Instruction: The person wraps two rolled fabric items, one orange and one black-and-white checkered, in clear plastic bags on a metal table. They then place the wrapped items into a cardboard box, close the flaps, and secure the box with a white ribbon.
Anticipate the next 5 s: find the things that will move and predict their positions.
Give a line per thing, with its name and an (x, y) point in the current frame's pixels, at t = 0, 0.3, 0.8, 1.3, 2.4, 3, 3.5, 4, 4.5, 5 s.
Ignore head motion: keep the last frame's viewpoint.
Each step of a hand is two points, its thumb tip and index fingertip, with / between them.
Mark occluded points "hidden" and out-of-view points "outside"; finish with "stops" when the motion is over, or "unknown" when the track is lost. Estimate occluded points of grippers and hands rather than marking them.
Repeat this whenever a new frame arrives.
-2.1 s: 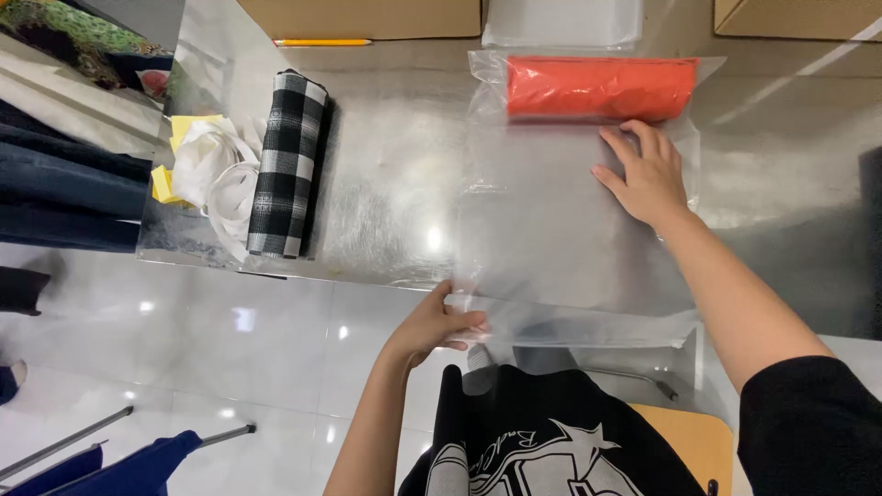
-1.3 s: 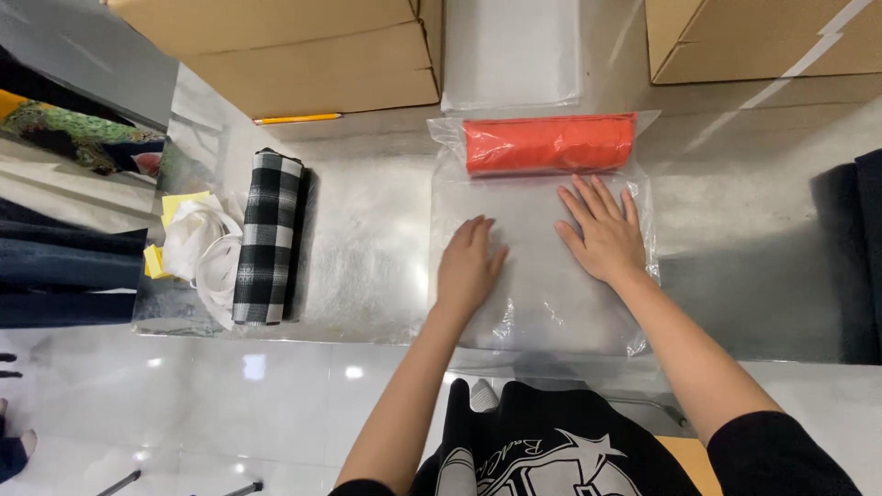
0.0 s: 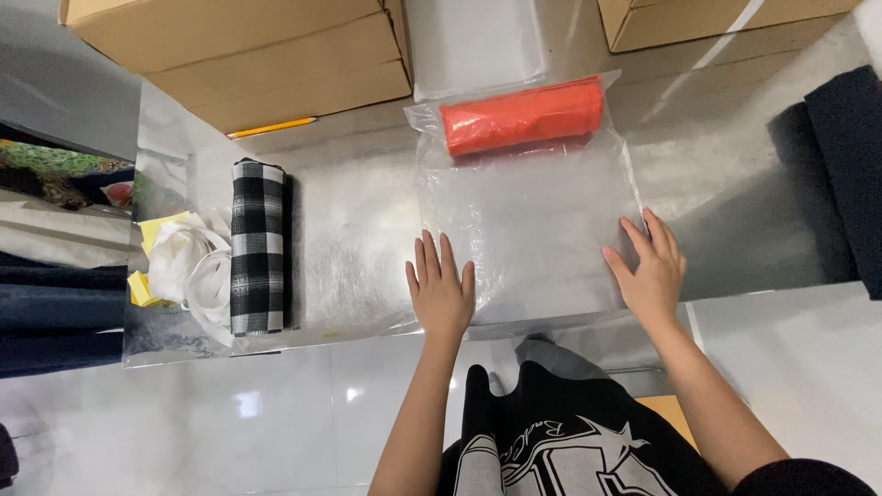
clear plastic bag: (531, 214) (530, 218) (540, 242) (524, 248) (519, 253) (525, 240) (526, 245) (521, 230) (526, 216) (528, 211)
left hand: (472, 264)/(443, 237) (472, 307)/(440, 279) (574, 378)/(563, 380) (639, 383)/(632, 386) (639, 381)/(640, 410) (556, 347)/(550, 368) (418, 364)/(408, 391) (398, 299)/(406, 305) (407, 241)/(417, 237) (419, 235)/(424, 236)
right hand: (606, 248)/(623, 220) (632, 281)/(670, 247) (661, 347)/(657, 347) (636, 371)/(634, 373) (642, 373)/(628, 378) (647, 373)/(634, 385) (646, 357)/(641, 370) (653, 297)/(647, 286) (621, 229)/(618, 235) (622, 223)/(620, 240)

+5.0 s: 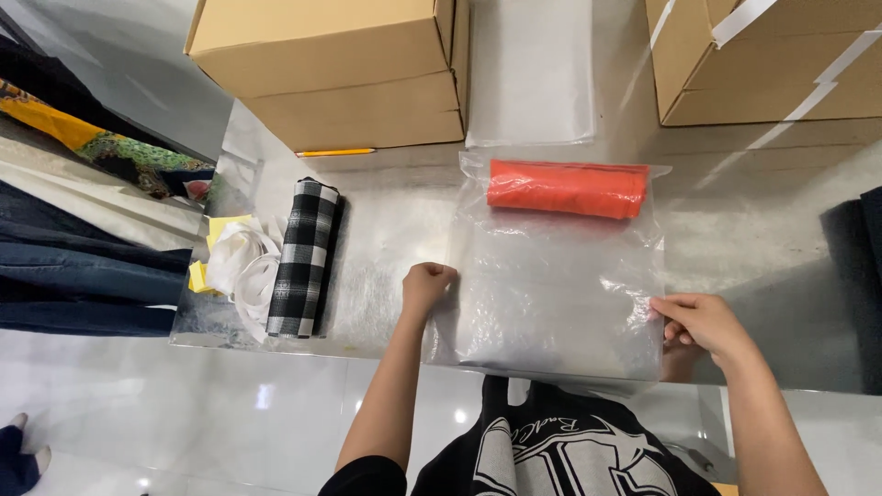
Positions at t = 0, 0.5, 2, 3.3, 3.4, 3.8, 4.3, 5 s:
orange fabric roll: (566, 189) (566, 189) (575, 218) (577, 253) stops
clear plastic bag: (558, 273) (564, 264) (568, 262) (582, 288) (580, 287) (576, 284) stops
left hand: (450, 278)/(455, 279) (447, 213)/(447, 223) (453, 289)/(452, 296) (545, 319)/(548, 281) (544, 320)/(544, 280) (542, 317)/(542, 282) (523, 319)/(516, 285) (529, 280)/(500, 240)
right hand: (651, 301)/(648, 317) (698, 226)/(690, 229) (680, 316)/(674, 322) (555, 304)/(546, 288) (550, 314)/(542, 289) (548, 321)/(542, 291) (606, 324)/(620, 296) (612, 278)/(655, 245)

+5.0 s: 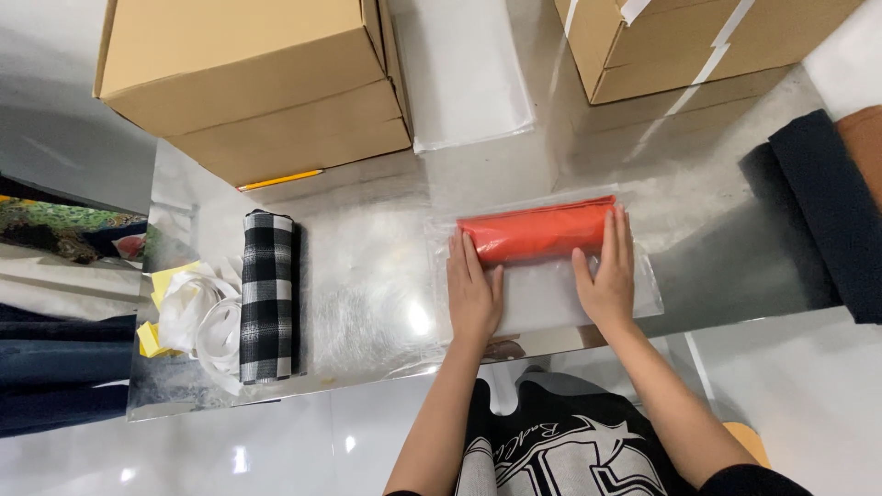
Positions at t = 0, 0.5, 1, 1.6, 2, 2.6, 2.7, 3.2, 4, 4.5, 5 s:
orange fabric roll: (537, 231) (538, 228) (538, 228) (538, 228) (538, 228) (540, 193) (545, 174) (554, 193) (563, 216) (562, 223) (557, 223)
clear plastic bag: (543, 265) (539, 260) (541, 266) (542, 264) (543, 260) (540, 206) (543, 183) (551, 201) (557, 222) (555, 228) (550, 228)
left hand: (501, 268)/(465, 234) (477, 259)/(421, 243) (434, 282)/(434, 291) (446, 271)/(446, 279) (451, 280)/(453, 286) (435, 230)/(437, 236) (435, 214)/(439, 220) (453, 229)/(452, 234) (463, 254)/(462, 268) (461, 257)/(463, 273) (458, 264)/(460, 273)
right hand: (578, 250)/(610, 211) (586, 249)/(634, 205) (627, 255)/(628, 254) (630, 243)/(628, 247) (628, 231)/(628, 234) (640, 183)/(621, 191) (649, 172)/(636, 173) (653, 190)/(644, 192) (660, 216)/(657, 223) (659, 215)/(655, 221) (564, 178)/(559, 178)

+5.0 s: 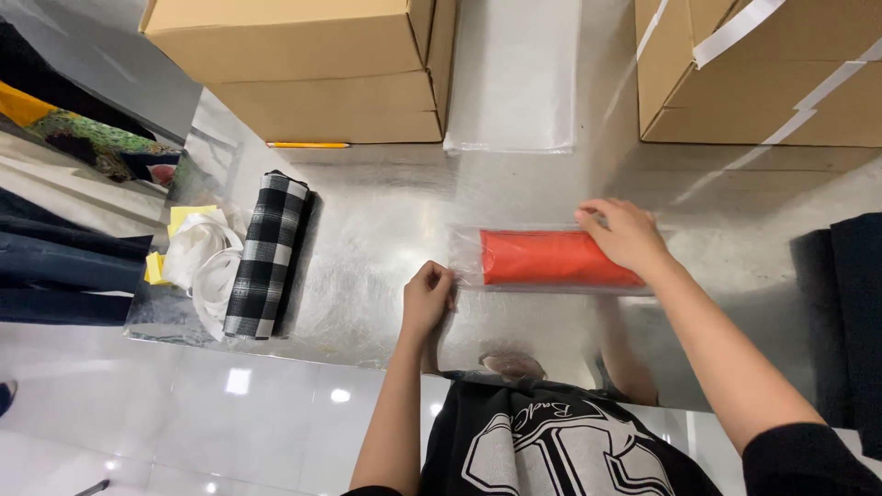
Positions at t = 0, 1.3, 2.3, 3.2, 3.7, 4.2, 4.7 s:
orange fabric roll: (562, 258) (735, 276) (778, 289) stops
clear plastic bag: (554, 260) (728, 282) (773, 287) stops
clear plastic bag: (514, 76) (514, 76) (514, 78) (568, 217) (587, 228) (582, 231) (568, 271)
left hand: (450, 273)/(450, 283) (509, 236)/(509, 237) (483, 231)/(489, 211) (510, 220)/(512, 228) (548, 245)/(541, 249) (525, 250)/(530, 253) (494, 217)/(484, 213)
right hand: (579, 215)/(577, 212) (725, 303)/(785, 277) (557, 145)/(574, 143) (635, 303)/(646, 329) (549, 284)/(565, 251) (544, 285)/(551, 276) (604, 323)/(589, 323)

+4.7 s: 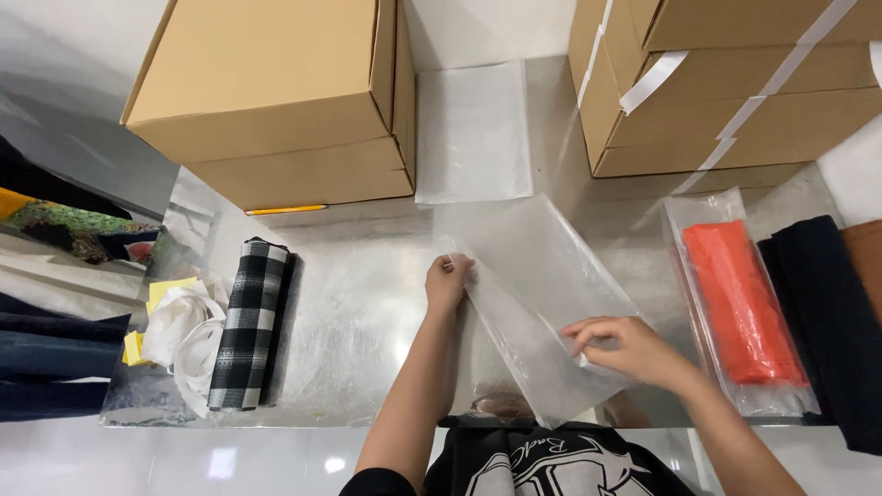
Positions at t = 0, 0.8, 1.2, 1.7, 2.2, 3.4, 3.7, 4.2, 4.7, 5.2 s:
clear plastic bag: (549, 306) (517, 273) (514, 271) (504, 326) (489, 342) (500, 347) (504, 352) (514, 346) (508, 351) (497, 385)
left hand: (472, 262)/(463, 259) (422, 360)/(394, 337) (419, 355)/(422, 353) (406, 415)/(389, 394) (534, 455)/(531, 459) (395, 425)/(389, 451) (393, 420)/(377, 422) (468, 458)/(457, 420) (450, 436)/(455, 431) (443, 456)/(470, 428)
right hand: (589, 354)/(574, 355) (555, 164)/(560, 120) (625, 298)/(632, 334) (628, 435)/(617, 444) (594, 455)/(584, 477) (628, 436)/(622, 455) (629, 444)/(624, 463) (640, 435)/(633, 453) (663, 439)/(642, 474) (508, 402)/(501, 400)

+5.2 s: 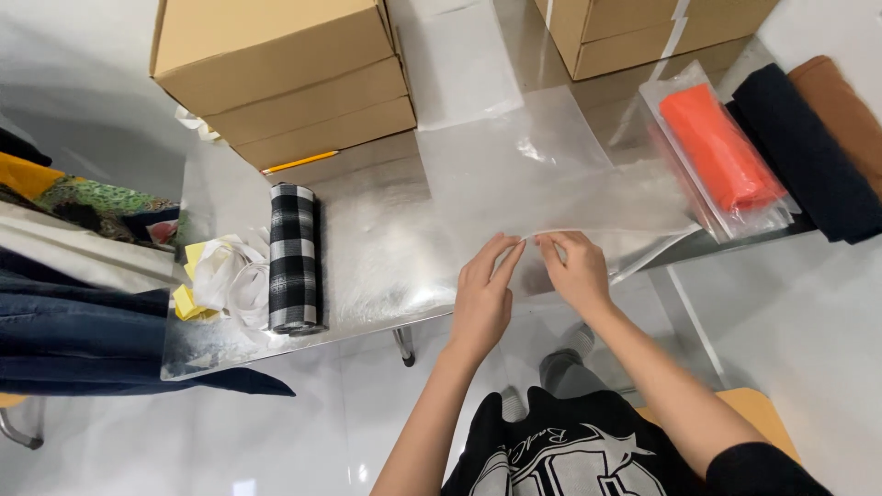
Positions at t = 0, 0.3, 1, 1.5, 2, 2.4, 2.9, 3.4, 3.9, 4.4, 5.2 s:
clear plastic bag: (537, 193) (537, 203) (554, 191) (555, 157) (547, 169) (548, 168) (539, 171) stops
black-and-white checkered fabric roll: (294, 258) (294, 258) (294, 258) (294, 258) (294, 258) (299, 248) (314, 249) (364, 241) (404, 246) (419, 284) (523, 317)
left hand: (499, 284)/(521, 241) (494, 283)/(519, 248) (497, 236)/(532, 220) (493, 254)/(531, 238) (320, 268)/(318, 249) (315, 276)/(284, 279) (340, 278)/(306, 281) (385, 276)/(353, 272) (420, 274)/(393, 280) (427, 305)/(428, 315) (488, 273)/(486, 270)
right hand: (544, 236)/(537, 242) (503, 229)/(503, 200) (491, 173)/(500, 96) (513, 219)/(509, 174) (550, 276)/(545, 268) (550, 275)/(549, 267) (529, 281)/(531, 270) (526, 264)/(529, 271) (433, 261)/(438, 257) (403, 271)/(426, 265) (513, 293)/(504, 306)

